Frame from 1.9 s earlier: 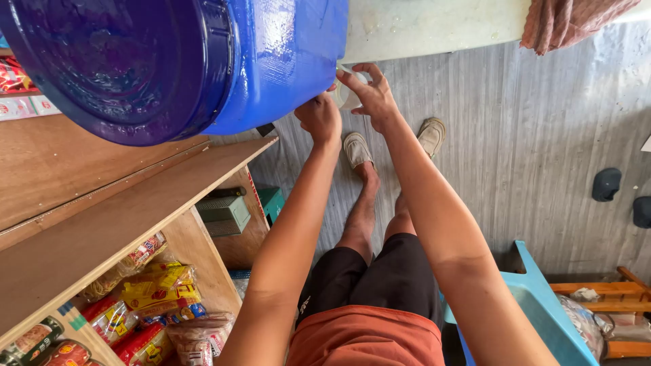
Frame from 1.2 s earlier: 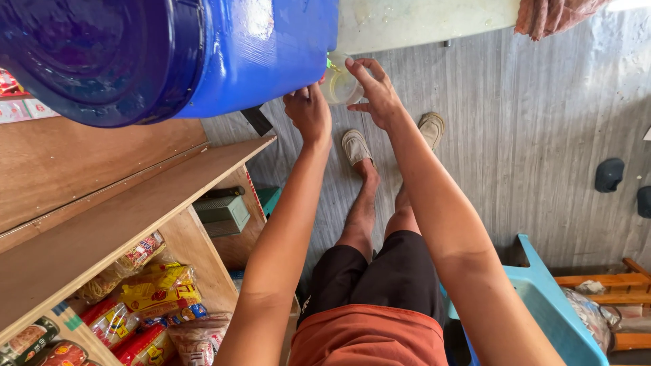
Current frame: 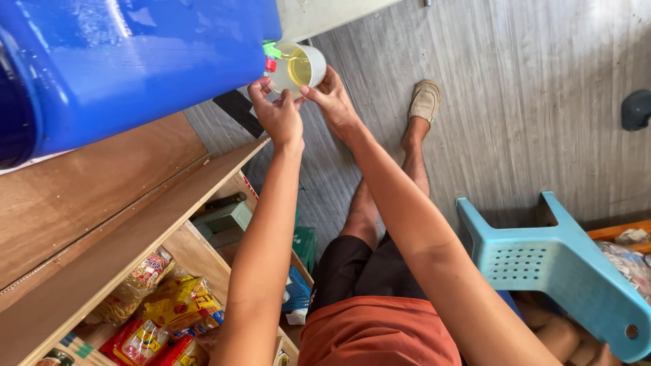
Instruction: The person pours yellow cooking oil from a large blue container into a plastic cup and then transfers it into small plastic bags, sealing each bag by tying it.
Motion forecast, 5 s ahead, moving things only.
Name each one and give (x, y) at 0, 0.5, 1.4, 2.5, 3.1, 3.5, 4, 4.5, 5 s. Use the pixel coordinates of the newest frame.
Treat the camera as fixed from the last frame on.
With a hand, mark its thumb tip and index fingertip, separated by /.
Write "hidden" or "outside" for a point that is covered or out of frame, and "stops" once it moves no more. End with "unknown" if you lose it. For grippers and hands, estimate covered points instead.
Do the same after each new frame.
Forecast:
translucent plastic measuring cup: (296, 69) (300, 71) (298, 75) (299, 73) (300, 73) (300, 75) (306, 79) stops
left hand: (289, 90)/(269, 78) (277, 78)/(270, 72) (264, 71)/(266, 61) (261, 70)/(275, 69) (271, 65)/(278, 64) (261, 71)/(272, 65) (264, 79)/(277, 76) (273, 76)/(277, 70) (280, 75)/(275, 82)
right hand: (303, 89)/(311, 62) (306, 89)/(319, 64) (306, 92)/(318, 64) (309, 90)/(321, 63) (311, 89)/(322, 63) (311, 90)/(318, 63) (318, 91)/(320, 69) stops

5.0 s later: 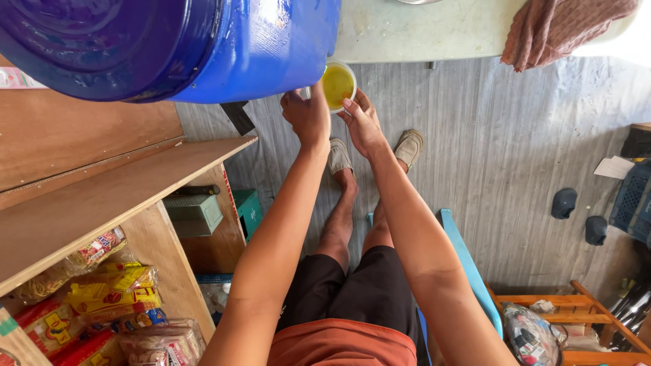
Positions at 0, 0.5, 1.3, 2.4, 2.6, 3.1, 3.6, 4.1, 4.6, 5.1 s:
translucent plastic measuring cup: (336, 86) (338, 88) (338, 88) (338, 88) (338, 89) (339, 91) (349, 101) (346, 135) hidden hidden
left hand: (315, 73)/(304, 79) (309, 76)/(295, 77) (314, 76)/(315, 80) (311, 77)/(314, 75) (311, 77)/(316, 74) (319, 92)/(303, 83) (361, 136)/(319, 93) (364, 171)/(307, 108) unknown
right hand: (347, 99)/(346, 83) (350, 100)/(345, 86) (349, 98)/(344, 84) (350, 99)/(348, 85) (350, 99)/(348, 85) (352, 100)/(350, 88) (364, 113)/(362, 93) (369, 156)/(353, 125) unknown

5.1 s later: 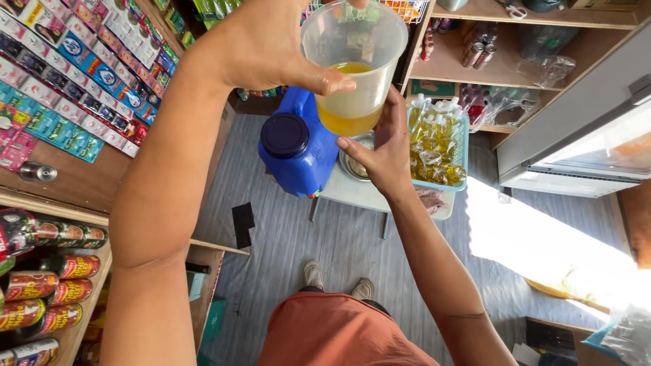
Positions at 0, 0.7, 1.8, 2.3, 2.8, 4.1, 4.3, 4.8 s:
translucent plastic measuring cup: (353, 69) (330, 49) (303, 114) stops
small clear plastic bag: hidden hidden hidden hidden hidden (502, 176) (500, 167) (430, 162)
left hand: (346, 89)/(358, 10) (318, 66)/outside (295, 133)/(306, 89) (313, 131)/(315, 84) (397, 174)/(402, 156) (439, 148)/(434, 147) (457, 147)/(457, 142) (420, 158)/(427, 152)
right hand: (336, 141)/(376, 79) (321, 116)/(354, 62) (337, 160)/(349, 132) (343, 164)/(354, 139) (399, 183)/(415, 169) (492, 172)/(499, 163) (495, 162)/(500, 159) (434, 165)/(438, 159)

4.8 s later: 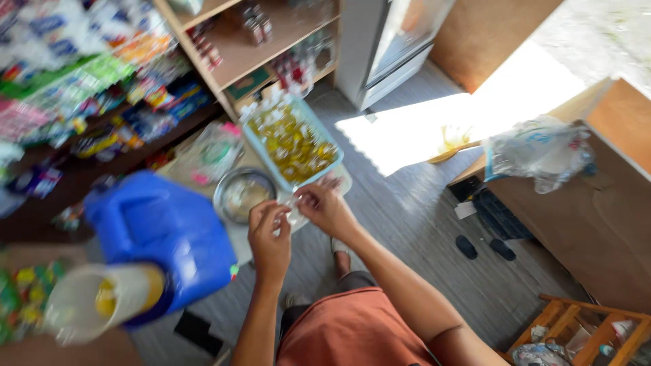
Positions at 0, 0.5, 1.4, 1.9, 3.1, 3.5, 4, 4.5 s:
small clear plastic bag: (295, 208) (259, 275) (233, 312) (252, 304) (322, 260) stops
left hand: (284, 216)/(285, 207) (255, 292)/(240, 280) (230, 326)/(227, 315) (247, 315)/(243, 301) (312, 266)/(311, 255) (310, 269)/(319, 253) (302, 266)/(307, 258) (320, 268)/(310, 249)
right hand: (301, 205)/(300, 195) (275, 263)/(274, 251) (244, 309)/(241, 292) (256, 295)/(256, 283) (332, 257)/(336, 247) (331, 257)/(334, 245) (325, 254)/(328, 244) (330, 249)/(337, 244)

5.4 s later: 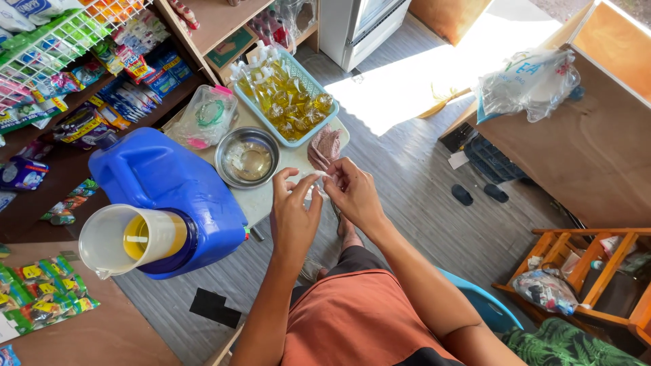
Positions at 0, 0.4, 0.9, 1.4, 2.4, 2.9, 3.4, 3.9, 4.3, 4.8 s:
small clear plastic bag: (317, 183) (287, 198) (282, 208) (286, 222) (285, 211) (286, 214) (284, 218) (286, 218) (286, 218) (277, 226)
left hand: (317, 191)/(317, 174) (285, 207)/(265, 205) (271, 216)/(259, 214) (281, 224)/(268, 215) (271, 232)/(279, 230) (262, 235)/(270, 235) (272, 240)/(275, 241) (275, 235)/(265, 226) (277, 239)/(270, 237) (267, 253)/(260, 240)
right hand: (325, 178)/(332, 175) (299, 189)/(303, 184) (295, 205)/(298, 196) (292, 214)/(294, 204) (317, 200)/(305, 196) (303, 218)/(303, 216) (302, 212)/(296, 210) (304, 209)/(306, 209) (299, 210)/(295, 205) (297, 211)/(297, 204)

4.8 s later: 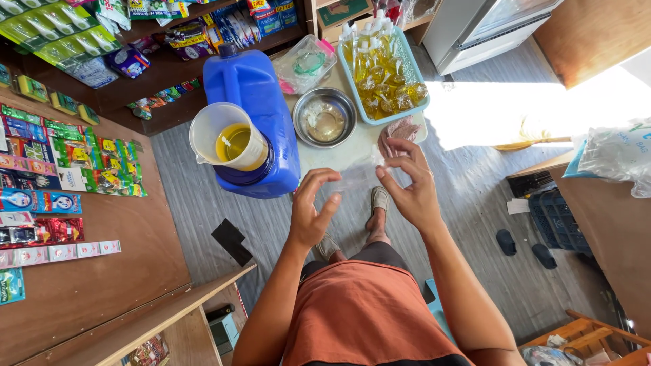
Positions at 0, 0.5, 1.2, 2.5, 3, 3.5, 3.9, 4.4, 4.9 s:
small clear plastic bag: (357, 175) (358, 177) (271, 218) (195, 289) (203, 273) (211, 269) (220, 249) (242, 223) (254, 216)
left hand: (339, 193)/(338, 179) (338, 168)/(342, 166) (260, 231)/(254, 227) (181, 313)/(196, 271) (211, 297)/(207, 285) (216, 296)/(212, 283) (226, 282)/(214, 287) (246, 239)/(233, 235) (245, 239)/(239, 238)
right hand: (380, 172)/(382, 166) (370, 201)/(373, 182) (288, 215)/(285, 200) (220, 274)/(210, 271) (213, 272)/(200, 260) (212, 263)/(207, 256) (248, 243)/(234, 241) (269, 239)/(251, 237) (287, 209)/(272, 195)

